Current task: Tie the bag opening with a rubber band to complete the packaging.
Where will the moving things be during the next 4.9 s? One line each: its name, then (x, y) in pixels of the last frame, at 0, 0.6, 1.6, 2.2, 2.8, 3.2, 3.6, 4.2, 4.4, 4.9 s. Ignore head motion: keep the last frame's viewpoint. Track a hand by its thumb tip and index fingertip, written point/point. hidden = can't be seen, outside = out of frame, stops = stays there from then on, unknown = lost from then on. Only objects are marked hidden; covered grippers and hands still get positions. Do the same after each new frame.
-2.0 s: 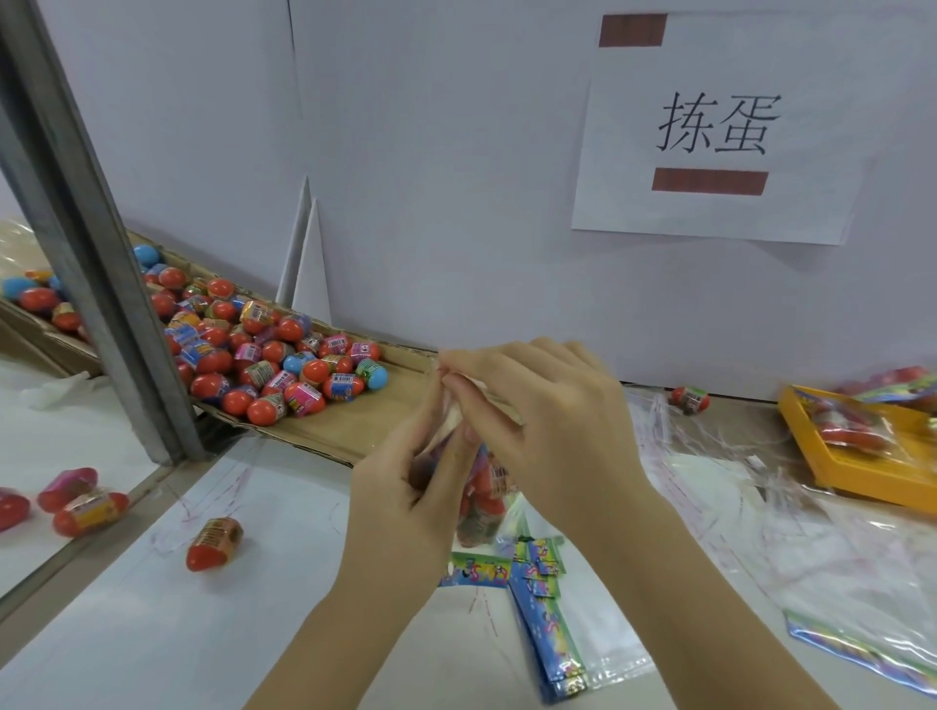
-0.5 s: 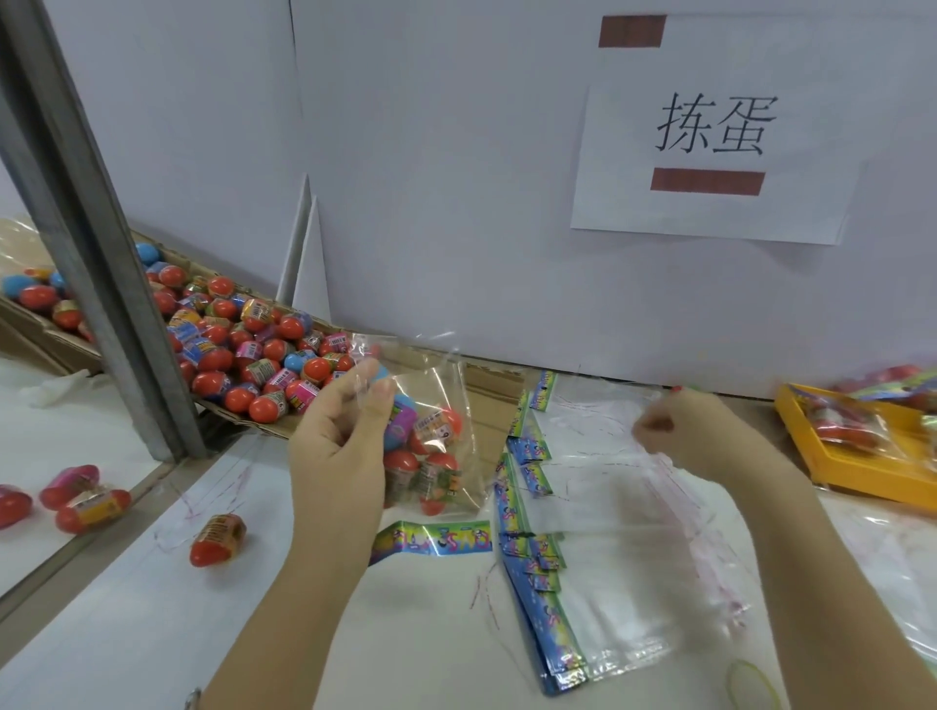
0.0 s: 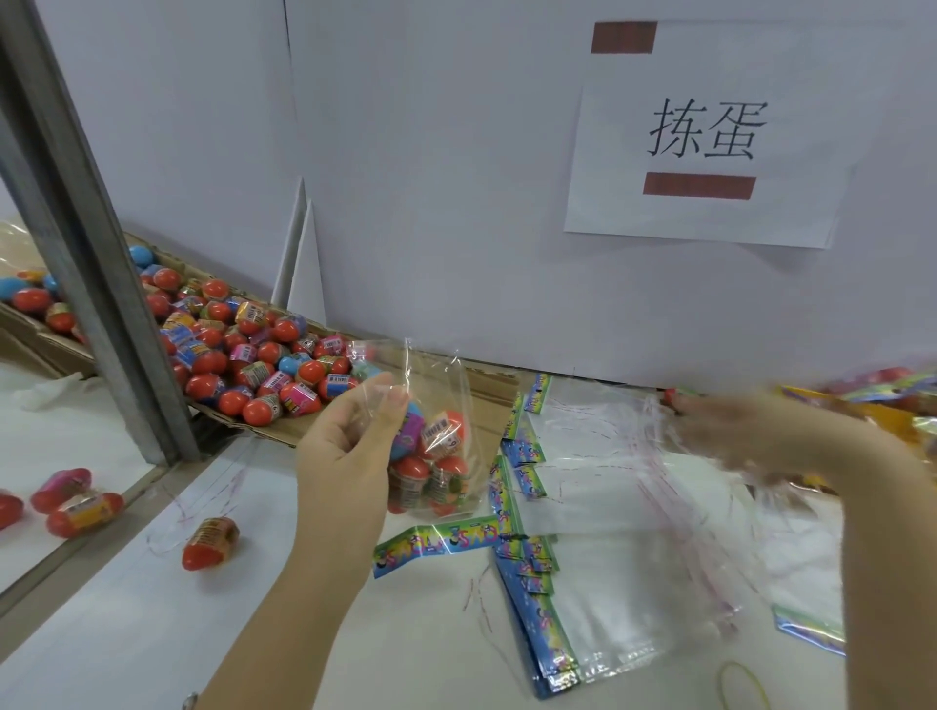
clear bag of four toy eggs: (429, 454) (447, 466) (441, 445) (447, 440) (446, 445) (453, 448) (457, 454) (468, 458) (473, 459) (478, 464)
left hand: (392, 390)/(403, 387) (422, 398)/(422, 383) (383, 388)/(403, 368) (383, 388)/(399, 372) (381, 387)/(399, 359) (383, 393)/(422, 374) (389, 390)/(432, 378) (403, 412)/(391, 427) (403, 422)/(401, 439) (420, 405)/(427, 441)
right hand: (682, 444)/(666, 435) (519, 411)/(502, 372) (478, 394)/(471, 394) (490, 389)/(484, 392) (495, 392)/(485, 375) (503, 392)/(495, 380) (501, 392)/(499, 383) (521, 388)/(523, 389) (523, 388)/(525, 388) (513, 391)/(525, 391)

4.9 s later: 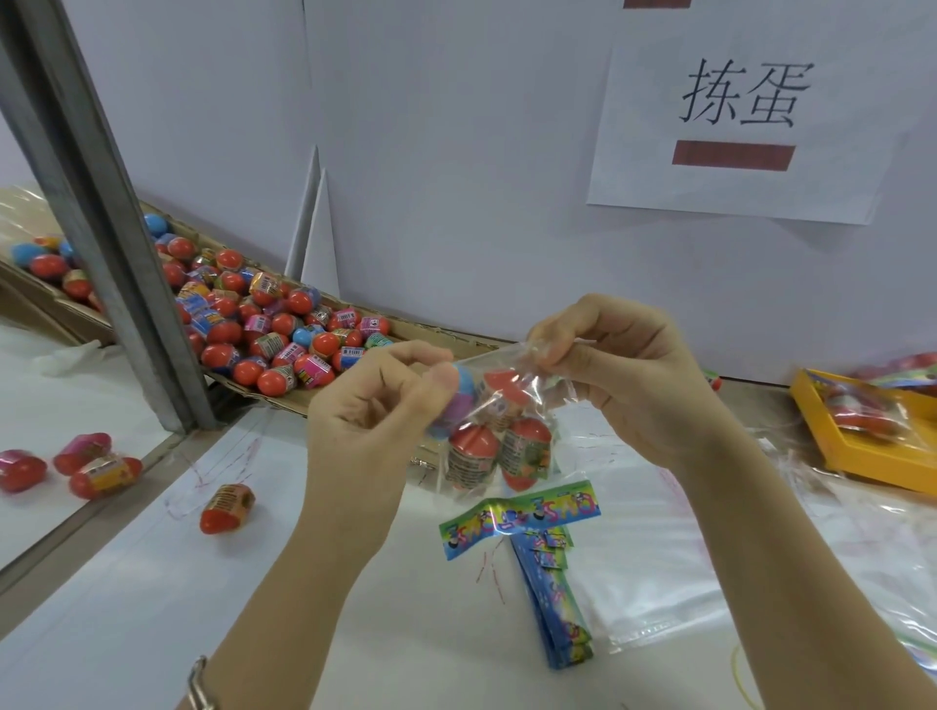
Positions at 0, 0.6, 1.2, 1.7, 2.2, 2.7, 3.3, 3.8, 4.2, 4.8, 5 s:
clear bag of four toy eggs: (498, 436) (503, 419) (488, 403) (504, 416) (510, 405) (498, 403) (474, 409) (498, 422) (486, 389) (478, 363) (451, 391)
left hand: (440, 375)/(446, 411) (485, 412)/(435, 343) (457, 400)/(458, 356) (509, 426)/(476, 354) (438, 363)/(456, 376) (409, 353)/(415, 347) (443, 367)/(458, 364) (478, 386)/(479, 390) (430, 362)/(443, 342) (393, 343)/(499, 374) (423, 359)/(447, 361)
right hand: (536, 362)/(550, 362) (569, 344)/(576, 349) (673, 305)/(682, 287) (564, 392)/(542, 372) (559, 384)/(546, 368) (543, 361)/(545, 360) (563, 328)/(548, 325) (544, 320)/(537, 338) (536, 314)/(536, 334) (554, 358)/(547, 351) (517, 373)/(513, 340)

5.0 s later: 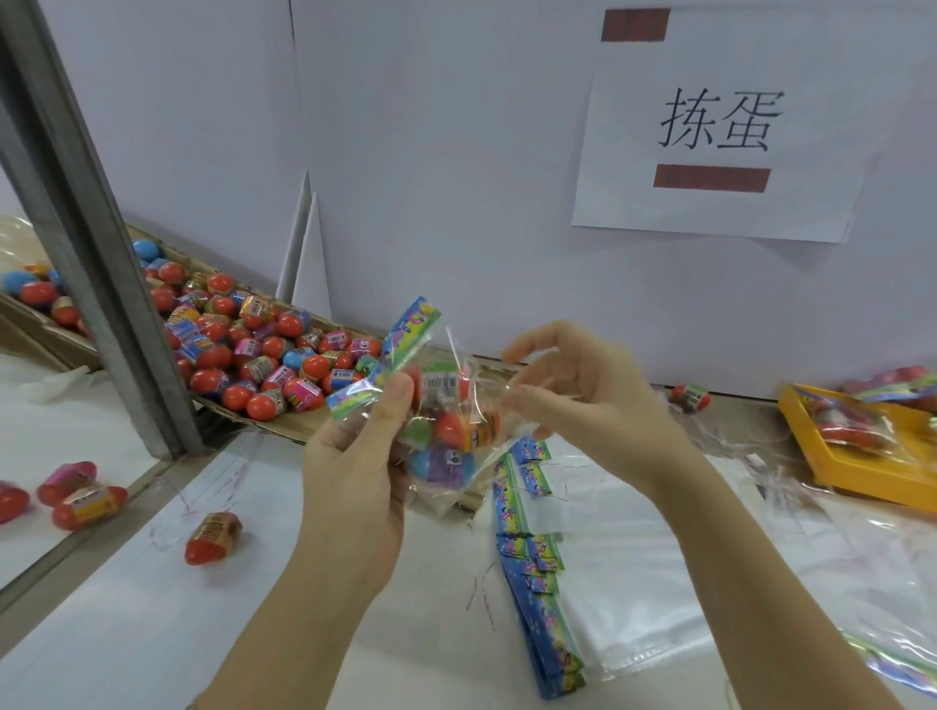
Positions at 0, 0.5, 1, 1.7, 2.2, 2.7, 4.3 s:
clear bag of four toy eggs: (436, 417) (447, 408) (446, 414) (451, 408) (456, 397) (470, 389) (455, 395)
left hand: (408, 386)/(431, 387) (424, 392)/(449, 385) (424, 389)/(446, 390) (445, 409)/(457, 383) (435, 414)/(424, 376) (430, 412)/(437, 388) (416, 399)/(436, 400)
right hand: (502, 399)/(497, 365) (473, 371)/(466, 385) (472, 387)/(460, 393) (473, 420)/(476, 430) (459, 451)/(454, 443) (452, 427)/(454, 408) (498, 392)/(489, 395)

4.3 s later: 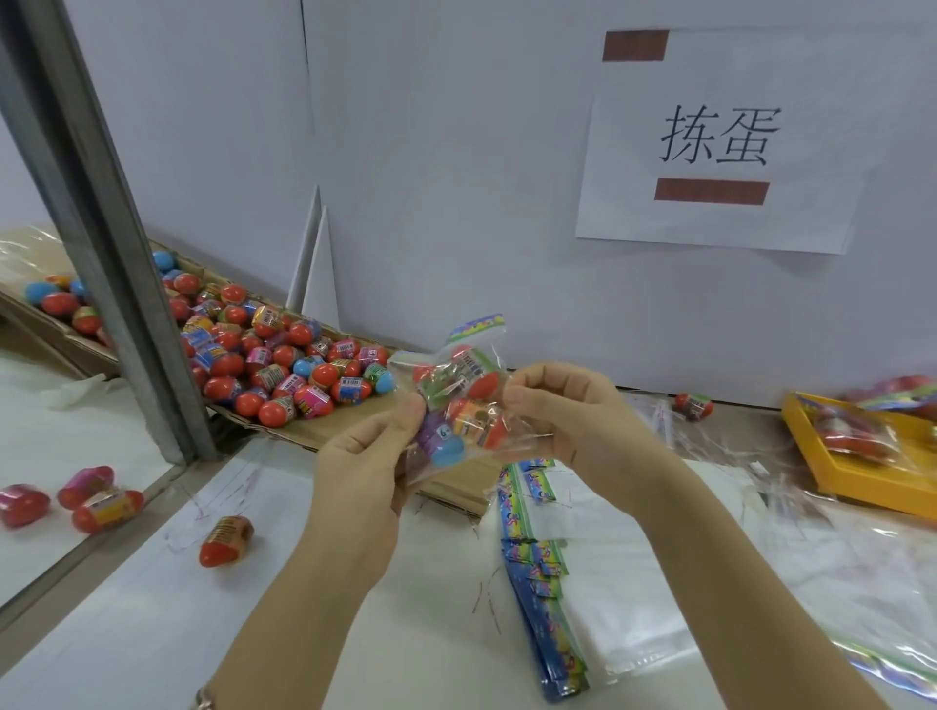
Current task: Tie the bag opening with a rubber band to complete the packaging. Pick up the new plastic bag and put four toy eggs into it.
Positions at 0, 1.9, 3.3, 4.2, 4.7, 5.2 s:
clear bag of four toy eggs: (461, 403) outside hidden hidden hidden hidden
clear plastic bag with colorful header: (615, 618) (613, 607) (477, 506) (450, 460) (461, 467) (472, 473)
blue toy egg with printed wrapper: (307, 367) (307, 367) (307, 367) (307, 367) (382, 395) (472, 428)
left hand: (424, 406)/(443, 407) (460, 460)/(475, 451) (519, 479)/(523, 479) (457, 419)/(473, 425) unknown
right hand: (503, 399)/(494, 402) (593, 526)/(582, 505) (567, 477)/(568, 493) (457, 448)/(433, 402) unknown

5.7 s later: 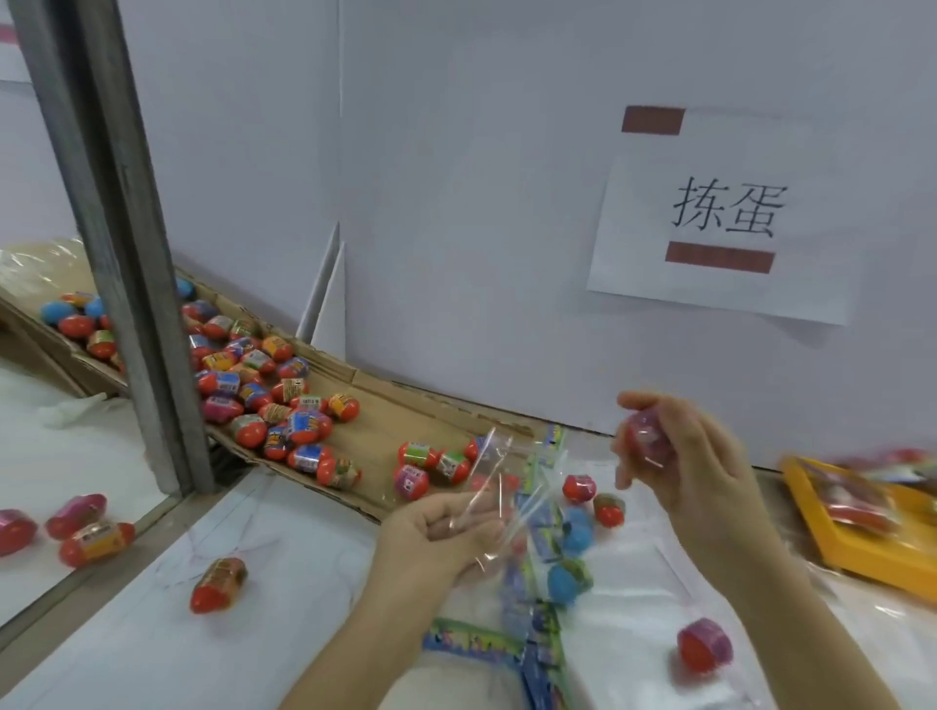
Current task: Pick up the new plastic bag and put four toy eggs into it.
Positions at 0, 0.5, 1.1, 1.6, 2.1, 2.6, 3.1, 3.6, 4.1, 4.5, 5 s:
clear plastic bag with colorful header: (495, 542) (523, 547) (529, 560) (550, 568) (554, 561) (547, 560) (546, 560) (560, 583) (552, 477) (499, 464) (495, 490)
red toy egg with pink wrapper: (647, 438) (592, 473) (559, 493) (551, 513) (545, 520) (538, 519) (526, 520) (528, 543) (534, 488) (502, 496) (502, 505)
left hand: (504, 541)/(502, 505) (538, 546)/(533, 486) (560, 558)/(553, 492) (585, 574)/(564, 495) (554, 549)/(561, 488) (538, 533)/(550, 473) (539, 535)/(528, 517) (536, 519)/(529, 514) (520, 516)/(530, 496) (491, 497)/(488, 484) (498, 511)/(509, 489)
right hand: (661, 400)/(615, 400) (580, 470)/(551, 452) (538, 522)/(554, 481) (550, 505)/(524, 474) (556, 513)/(534, 497) (536, 515)/(538, 496) (530, 529)/(535, 482) (514, 569)/(505, 488) (542, 515)/(537, 454) (515, 542)/(505, 479) (519, 506)/(510, 499)

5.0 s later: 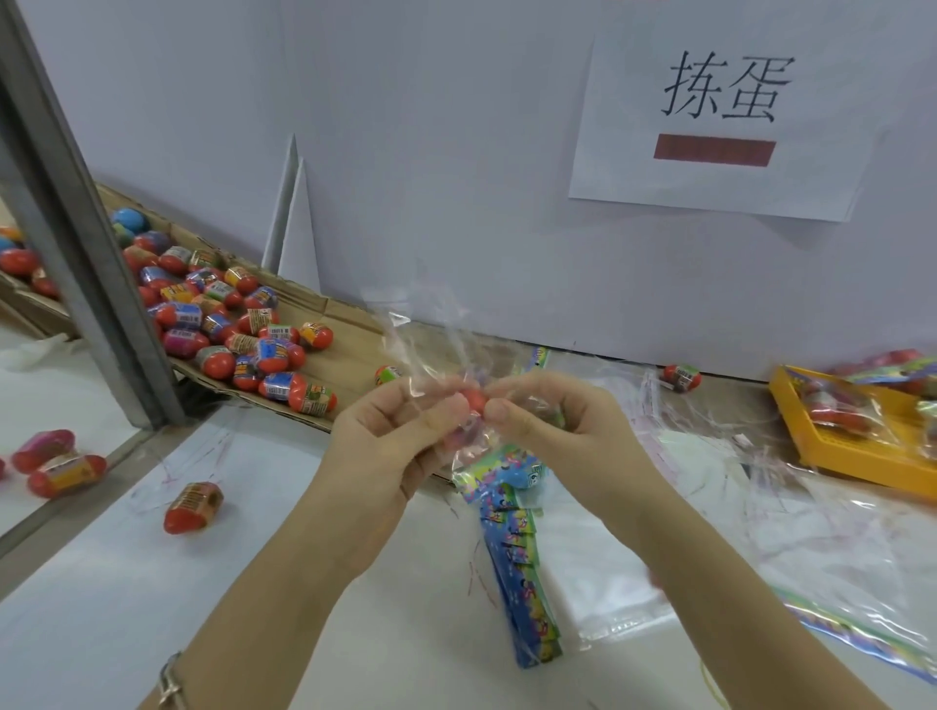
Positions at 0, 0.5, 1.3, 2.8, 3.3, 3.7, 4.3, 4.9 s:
clear plastic bag with colorful header: (457, 395) (446, 380) (454, 376) (512, 442) (527, 443) (533, 445) (525, 431) (520, 413)
red toy egg with pink wrapper: (464, 410) (455, 408) (450, 406) (512, 434) (511, 437) (506, 445) (490, 429) (481, 418)
left hand: (459, 415)/(472, 395) (492, 437)/(487, 400) (479, 422)/(479, 378) (525, 443)/(526, 445) (529, 458)/(533, 437) (526, 474)/(542, 447) (521, 445)/(525, 436) (495, 407)/(514, 418)
right hand: (482, 410)/(473, 404) (486, 406)/(469, 398) (500, 395)/(512, 381) (541, 469)/(502, 411) (535, 466)/(502, 414) (532, 454)/(504, 419) (567, 389)/(529, 396) (500, 411)/(485, 389)

